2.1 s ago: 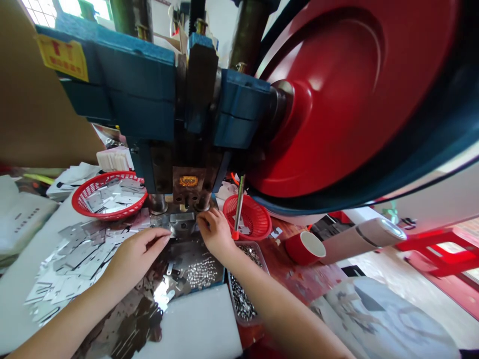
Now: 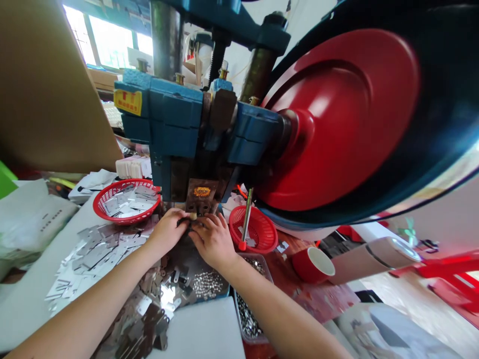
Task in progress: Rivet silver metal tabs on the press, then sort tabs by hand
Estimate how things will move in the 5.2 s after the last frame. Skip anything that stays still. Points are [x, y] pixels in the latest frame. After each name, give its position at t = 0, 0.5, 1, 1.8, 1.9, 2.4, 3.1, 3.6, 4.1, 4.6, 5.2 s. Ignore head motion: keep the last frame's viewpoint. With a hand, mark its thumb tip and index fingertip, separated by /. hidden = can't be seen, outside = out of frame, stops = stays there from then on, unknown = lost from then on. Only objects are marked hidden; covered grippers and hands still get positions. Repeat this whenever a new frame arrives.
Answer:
rectangular silver metal plate: [192, 226] [192, 226] [192, 226] [192, 226] [192, 226] [215, 218] hidden hidden hidden hidden hidden
thin silver metal tab: [190, 221] [192, 222] [191, 220] [192, 229] [192, 229] [215, 218] hidden hidden hidden hidden hidden
rectangular silver metal plate: hidden hidden hidden hidden hidden [149, 264] [163, 257] stops
left hand: [186, 219]/[191, 216] [188, 220]/[192, 217] [190, 220]/[193, 218] [141, 249]/[144, 239] [135, 254]/[138, 245] [146, 264]/[143, 264] [152, 252]/[155, 246] [150, 257]/[153, 250] stops
right hand: [192, 233]/[191, 226] [195, 229]/[192, 225] [193, 231]/[191, 227] [246, 243]/[236, 234] [244, 238]/[232, 231] [216, 219]/[216, 223] [188, 269]/[186, 267] [206, 247]/[203, 245] [212, 243]/[209, 240] [212, 245]/[209, 246] [215, 237]/[212, 239]

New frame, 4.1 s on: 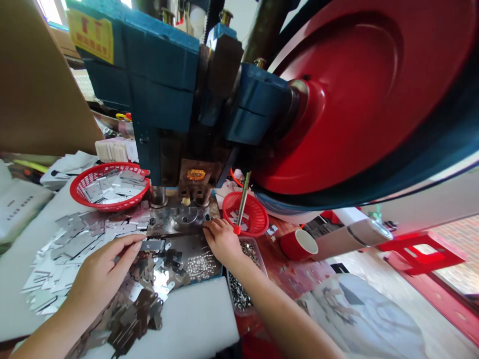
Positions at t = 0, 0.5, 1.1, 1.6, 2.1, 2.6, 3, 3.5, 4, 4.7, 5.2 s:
rectangular silver metal plate: [153, 245] [154, 246] [152, 245] [150, 245] [151, 245] [164, 240] [183, 209] [184, 207] [184, 211] stops
left hand: [139, 245]/[142, 237] [140, 245]/[142, 237] [138, 244]/[140, 237] [136, 244]/[139, 236] [138, 245]/[141, 237] [152, 238]/[153, 234] [178, 210]/[178, 209] [181, 206]/[187, 202] [180, 245]/[181, 243] [184, 251]/[192, 250] [167, 214]/[167, 212]
right hand: [205, 228]/[202, 225] [205, 229]/[202, 231] [208, 222]/[205, 224] [195, 248]/[191, 251] [186, 254]/[186, 256] [190, 212]/[184, 211] [191, 208]/[188, 207] [191, 210]/[187, 202] [215, 220]/[210, 220] [208, 224]/[204, 227] [188, 214]/[184, 213]

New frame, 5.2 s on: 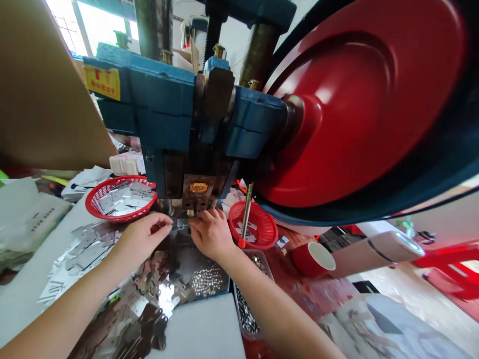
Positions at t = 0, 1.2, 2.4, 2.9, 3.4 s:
rectangular silver metal plate: [189, 223] [189, 223] [189, 223] [189, 223] [218, 218]
thin silver metal tab: [180, 225] [188, 220] [189, 226] [189, 226] [218, 218]
left hand: [172, 226]/[172, 225] [183, 218]/[186, 217] [144, 235]/[147, 226] [148, 273]/[152, 266] [149, 276]/[145, 279]
right hand: [192, 226]/[189, 225] [196, 228]/[192, 227] [244, 240]/[233, 230] [250, 237]/[232, 227] [220, 226]/[215, 222]

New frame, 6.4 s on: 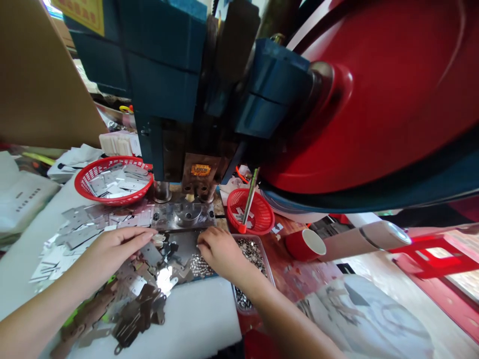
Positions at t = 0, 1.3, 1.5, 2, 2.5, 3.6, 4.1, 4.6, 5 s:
thin silver metal tab: hidden hidden hidden hidden hidden [175, 216] [185, 205] stops
right hand: [202, 245]/[198, 246] [195, 203]/[192, 199] [195, 204]/[192, 197] [217, 218]/[211, 216] [205, 229]/[201, 226] [189, 210]/[186, 206] [196, 208]/[188, 205] [190, 213]/[187, 205] [188, 220]/[186, 208]

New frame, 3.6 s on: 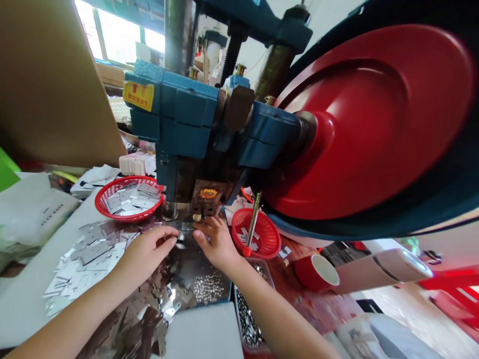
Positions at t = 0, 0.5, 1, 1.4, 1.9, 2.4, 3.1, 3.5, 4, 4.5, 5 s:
thin silver metal tab: [182, 235] [192, 225] [190, 223] [191, 225] [194, 229] [194, 229] hidden hidden hidden hidden hidden
rectangular silver metal plate: hidden hidden hidden hidden hidden hidden hidden hidden [144, 245] [175, 250] [195, 221]
left hand: [175, 237]/[179, 233] [188, 222]/[189, 221] [187, 221]/[189, 219] [188, 222]/[190, 220] [177, 221]/[178, 218] [140, 249]/[143, 243] [151, 246]/[157, 234] [130, 255]/[137, 246] [145, 241]/[143, 231] [173, 260]/[176, 234] [190, 222]/[193, 220]
right hand: [196, 231]/[193, 226] [203, 229]/[194, 225] [197, 233]/[194, 225] [195, 240]/[193, 227] [240, 234]/[229, 227] unknown

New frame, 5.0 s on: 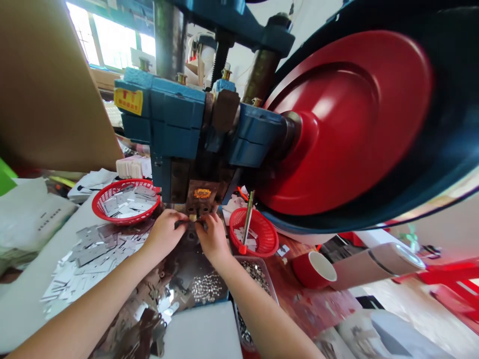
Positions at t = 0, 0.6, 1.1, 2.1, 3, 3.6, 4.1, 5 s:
thin silver metal tab: hidden hidden [176, 265] [179, 263] [177, 241] [188, 225] [189, 225] [191, 229]
left hand: [186, 222]/[189, 220] [178, 230]/[180, 227] [176, 267]/[175, 266] [175, 262]/[181, 261] [171, 245]/[174, 239] [182, 222]/[184, 221] [186, 222]/[188, 221] [156, 231]/[158, 223]
right hand: [200, 223]/[197, 221] [207, 231]/[203, 227] [215, 244]/[210, 242] [216, 246]/[211, 243] [201, 224]/[199, 226] [200, 233]/[191, 225] [204, 231]/[191, 223] unknown

